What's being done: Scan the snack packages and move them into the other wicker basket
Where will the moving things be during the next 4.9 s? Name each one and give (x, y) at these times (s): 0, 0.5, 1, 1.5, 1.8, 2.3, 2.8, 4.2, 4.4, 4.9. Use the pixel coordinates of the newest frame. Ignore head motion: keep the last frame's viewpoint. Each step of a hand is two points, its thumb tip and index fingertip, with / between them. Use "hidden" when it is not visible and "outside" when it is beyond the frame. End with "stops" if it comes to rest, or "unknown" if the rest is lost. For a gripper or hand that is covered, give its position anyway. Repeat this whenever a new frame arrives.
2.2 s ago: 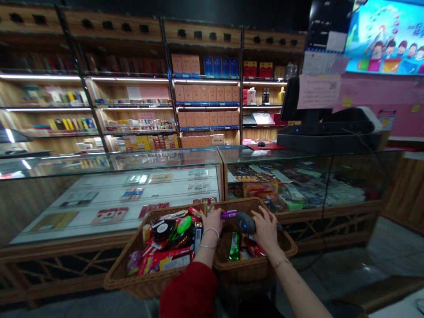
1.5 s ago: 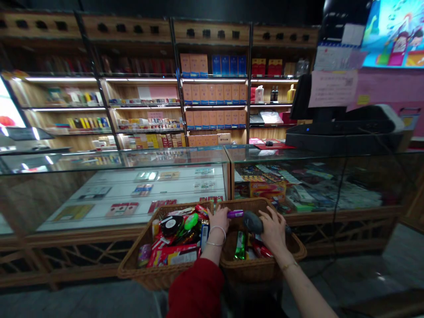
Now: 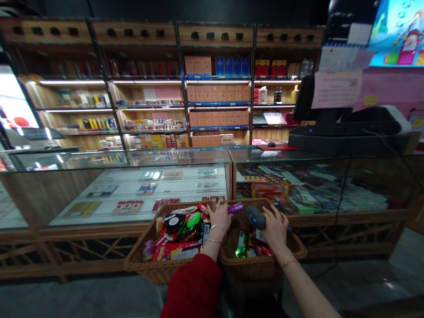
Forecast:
gray handheld barcode scanner: (256, 217) (249, 216) (242, 217) (242, 220) (244, 220) (259, 216) (270, 212) (271, 207) stops
purple snack stick: (235, 208) (227, 208) (206, 210) (185, 248) stops
yellow and white snack packet: hidden hidden hidden hidden hidden (264, 236) (264, 236) hidden (258, 225) (245, 211)
left hand: (231, 215)/(231, 207) (222, 215)/(222, 208) (199, 219)/(201, 210) (182, 221)/(178, 210) (190, 222)/(184, 211) (220, 217)/(214, 203) (239, 215)/(235, 200) unknown
right hand: (266, 222)/(260, 217) (260, 221)/(253, 214) (254, 221)/(247, 216) (253, 223)/(247, 218) (253, 222)/(249, 216) (268, 218)/(263, 213) (282, 218)/(276, 211) stops

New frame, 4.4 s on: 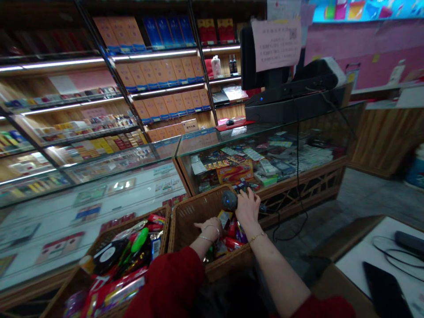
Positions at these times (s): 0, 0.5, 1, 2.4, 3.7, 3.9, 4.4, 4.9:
gray handheld barcode scanner: (229, 200) (229, 201) (210, 209) (208, 216) (194, 208) stops
yellow and white snack packet: (224, 219) (206, 211) (196, 209) (198, 211) (188, 200) stops
left hand: (225, 234)/(220, 225) (198, 226)/(199, 208) (186, 225)/(188, 205) (188, 226)/(191, 206) (180, 216)/(176, 201) (182, 215)/(176, 201) (182, 217)/(177, 200) (182, 219)/(176, 201)
right hand: (241, 203)/(236, 197) (240, 205)/(235, 199) (223, 212)/(217, 204) (220, 217)/(213, 212) (203, 211)/(202, 207) stops

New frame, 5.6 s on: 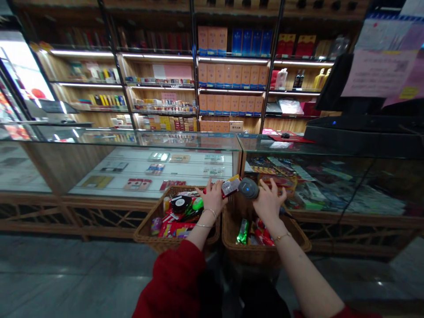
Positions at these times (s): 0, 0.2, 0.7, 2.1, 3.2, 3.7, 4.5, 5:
gray handheld barcode scanner: (249, 188) (246, 189) (243, 191) (273, 190) (274, 193) (275, 193) (253, 203) (252, 204)
yellow and white snack packet: (231, 185) (221, 187) (195, 198) (181, 223) stops
red snack stick: hidden hidden hidden hidden (264, 217) (252, 209) (233, 195) (234, 196)
left hand: (226, 198)/(223, 182) (216, 199)/(212, 184) (186, 213)/(185, 192) (264, 233)/(267, 224) (264, 229)/(264, 222) (258, 218)/(258, 221) (227, 199)/(230, 194) (227, 199)/(230, 195)
right hand: (258, 196)/(254, 191) (254, 196)/(251, 192) (251, 198)/(249, 194) (281, 197)/(279, 192) (282, 201)/(280, 195) (282, 201)/(279, 195) (263, 208)/(258, 203) (262, 210)/(257, 205)

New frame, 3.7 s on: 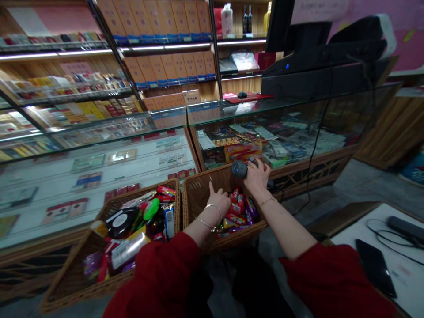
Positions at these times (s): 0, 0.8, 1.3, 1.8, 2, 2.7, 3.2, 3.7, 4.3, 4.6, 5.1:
gray handheld barcode scanner: (239, 170) (216, 191) (216, 193) (216, 193) (215, 193) (216, 193) (216, 194) (216, 191) (221, 188) (220, 187) (210, 187)
red snack stick: (219, 195) (193, 188) (194, 188) (195, 189) (195, 190) (196, 189) (195, 189) (195, 189) (195, 187) (195, 186) (184, 189)
left hand: (227, 203)/(228, 205) (186, 197)/(188, 189) (185, 197)/(189, 190) (186, 197)/(190, 189) (187, 197)/(190, 189) (186, 197)/(189, 189) (186, 197)/(189, 189) (187, 197)/(189, 189) (187, 195)/(190, 188) (188, 195)/(189, 186) (176, 200)/(177, 191)
right hand: (248, 176)/(244, 170) (228, 192)/(222, 189) (227, 196)/(221, 191) (227, 195)/(221, 191) (228, 195)/(221, 192) (226, 196)/(221, 193) (227, 197)/(221, 193) (229, 193)/(222, 189) (234, 190)/(226, 186) (233, 190)/(225, 185) (224, 191)/(217, 185)

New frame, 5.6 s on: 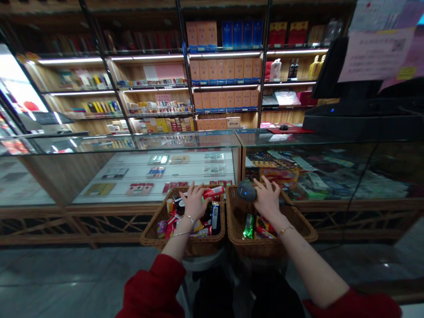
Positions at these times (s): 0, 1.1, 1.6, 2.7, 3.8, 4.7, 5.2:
gray handheld barcode scanner: (246, 192) (251, 192) (266, 190) (272, 193) (273, 192) (258, 196) (259, 196)
red snack stick: (213, 192) (204, 211) stops
red snack stick: hidden hidden hidden hidden (265, 218) (241, 189) (241, 189)
right hand: (258, 197)/(251, 192) (262, 197)/(257, 193) (277, 196)/(271, 191) (284, 198)/(278, 192) (284, 197)/(278, 192) (270, 199)/(264, 195) (271, 200)/(264, 196)

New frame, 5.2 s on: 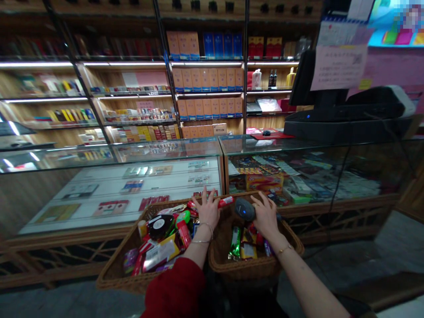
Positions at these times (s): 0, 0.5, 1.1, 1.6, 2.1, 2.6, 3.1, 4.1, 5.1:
gray handheld barcode scanner: (244, 209) (245, 210) (245, 210) (246, 208) (248, 207) (246, 206) (233, 206) (228, 210) (253, 203)
red snack stick: (225, 202) (226, 202) (226, 203) (225, 202) (226, 201) (224, 202) (204, 204) (188, 259) hidden
left hand: (219, 209)/(221, 200) (219, 209)/(222, 201) (219, 209)/(221, 202) (219, 209)/(222, 201) (220, 209)/(221, 200) (218, 210)/(219, 201) (198, 214)/(198, 204) (178, 230)/(171, 211) (219, 217)/(211, 197)
right hand: (257, 214)/(250, 210) (256, 213)/(249, 209) (256, 214)/(249, 210) (257, 212)/(250, 206) (259, 212)/(252, 200) (257, 211)/(250, 200) (245, 211)/(236, 200) (241, 215)/(233, 204) (263, 209)/(257, 199)

